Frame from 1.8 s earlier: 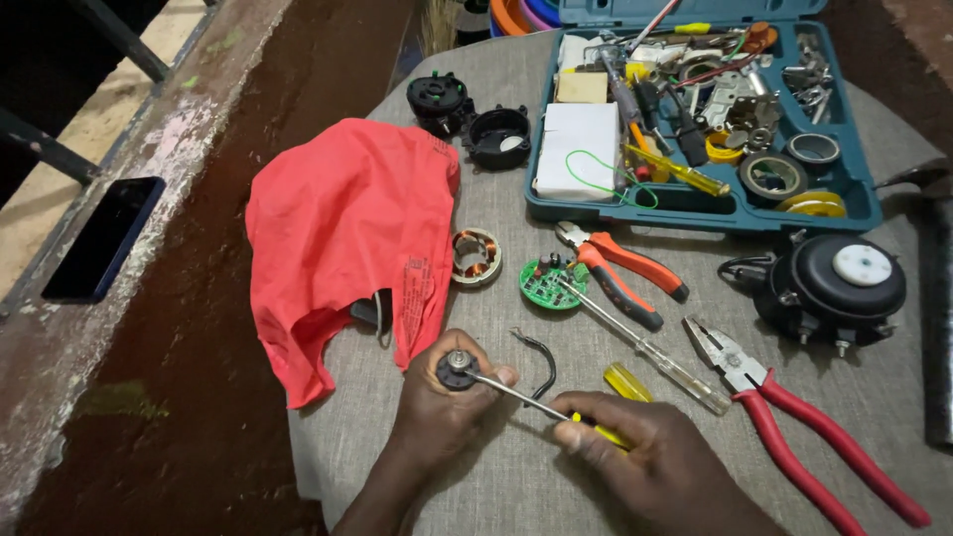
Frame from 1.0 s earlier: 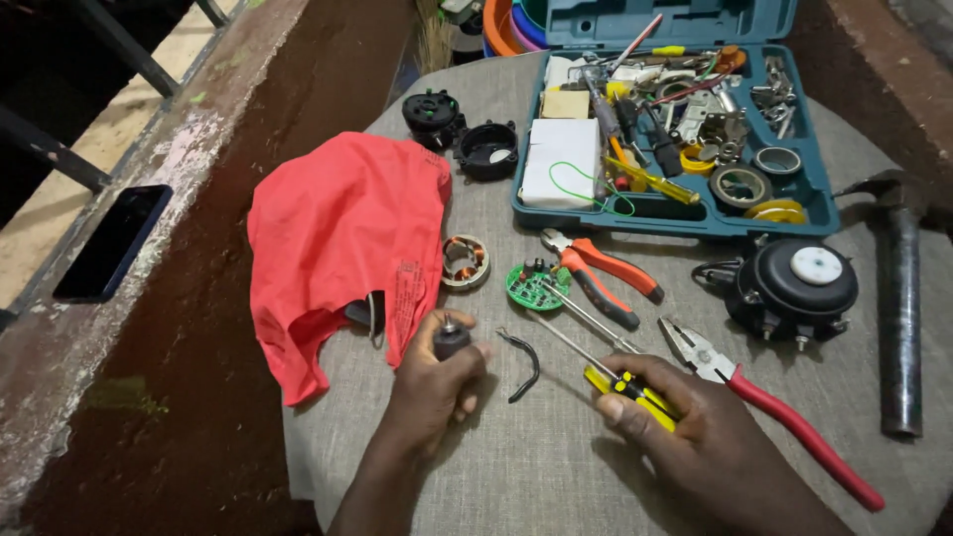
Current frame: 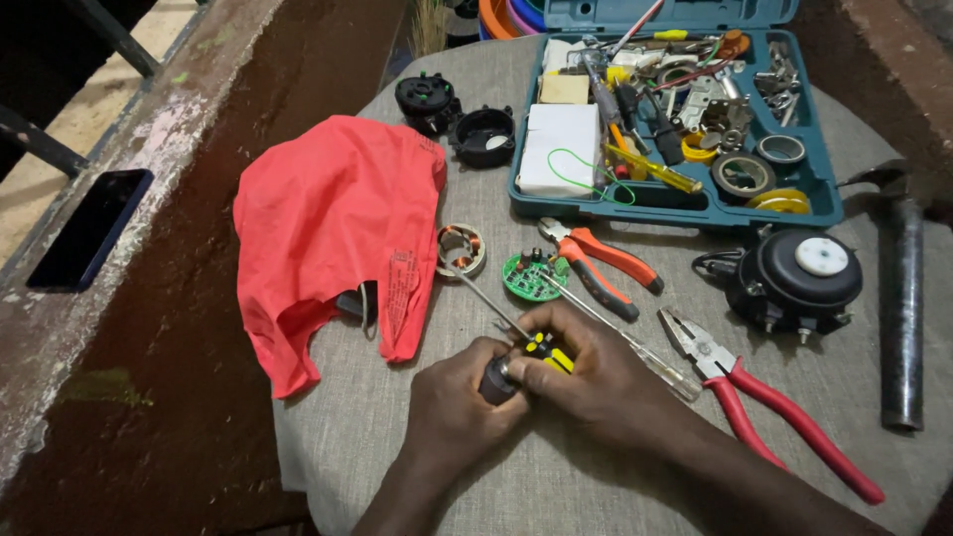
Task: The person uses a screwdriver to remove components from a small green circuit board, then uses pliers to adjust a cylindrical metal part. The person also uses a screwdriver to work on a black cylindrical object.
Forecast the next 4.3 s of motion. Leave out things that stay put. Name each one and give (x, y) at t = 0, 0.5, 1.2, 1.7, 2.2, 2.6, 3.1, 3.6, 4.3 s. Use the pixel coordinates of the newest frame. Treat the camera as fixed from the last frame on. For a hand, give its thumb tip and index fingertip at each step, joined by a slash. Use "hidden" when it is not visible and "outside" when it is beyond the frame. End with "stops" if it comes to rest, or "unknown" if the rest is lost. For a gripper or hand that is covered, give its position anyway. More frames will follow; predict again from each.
yellow and black handled screwdriver: (530, 339) (535, 345) (536, 346) (561, 348) (599, 425) (599, 424) (589, 437) (584, 440) (608, 424)
left hand: (527, 386)/(512, 371) (526, 389)/(497, 362) (527, 396)/(494, 370) (525, 365)/(494, 357) (526, 360)/(489, 355) (526, 363)/(493, 359) (526, 364)/(495, 355) (529, 366)/(496, 357) (540, 381)/(500, 369)
right hand: (507, 364)/(506, 347) (510, 375)/(511, 353) (520, 375)/(514, 349) (550, 361)/(531, 346) (618, 443)/(584, 404) (612, 440)/(576, 406) (598, 460)/(571, 413) (592, 459)/(569, 410) (626, 429)/(572, 409)

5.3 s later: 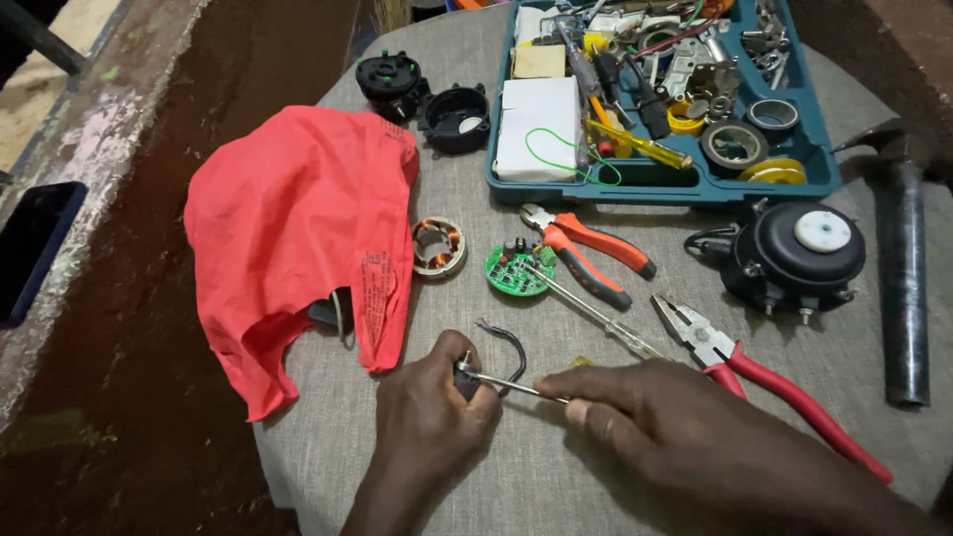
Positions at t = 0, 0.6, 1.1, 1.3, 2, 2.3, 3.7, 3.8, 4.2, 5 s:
black cylindrical rotor with metal shaft: (466, 378) (460, 372) (452, 366) (442, 369) (439, 368) (435, 360) (421, 348) (422, 346) (420, 351) (418, 377)
yellow and black handled screwdriver: (567, 402) (559, 412) (532, 440) (532, 435) (525, 446) (522, 435) (503, 430) (500, 431) (507, 428) (524, 442)
left hand: (485, 387)/(471, 390) (485, 378)/(471, 373) (467, 373)/(454, 353) (463, 370)/(459, 353) (463, 362)/(441, 320) (473, 347)/(458, 339) (449, 330)/(442, 342) (443, 323)/(426, 337) (449, 335)/(444, 347) (456, 398)/(447, 389)
right hand: (581, 411)/(522, 407) (563, 417)/(518, 393) (533, 449)/(498, 406) (533, 443)/(493, 401) (532, 456)/(494, 414) (517, 450)/(497, 435) (493, 446)/(475, 399) (487, 449)/(460, 421) (497, 446)/(484, 392) (509, 460)/(491, 461)

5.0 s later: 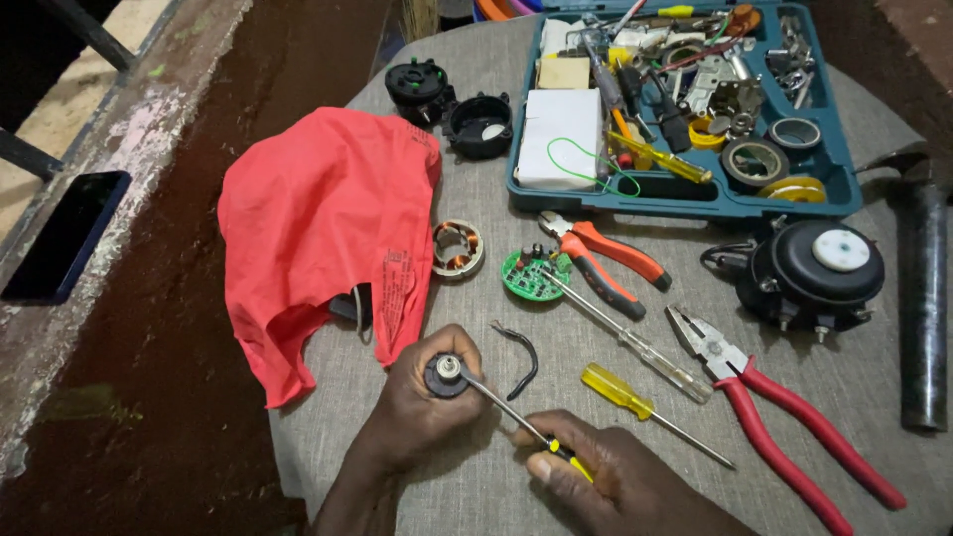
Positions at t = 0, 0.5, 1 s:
black cylindrical rotor with metal shaft: (445, 374) (446, 381) (471, 353)
left hand: (481, 397)/(473, 387) (486, 417)/(471, 403) (506, 341)/(480, 345)
right hand: (534, 460)/(513, 461) (531, 466)/(513, 472) (538, 445)/(515, 432)

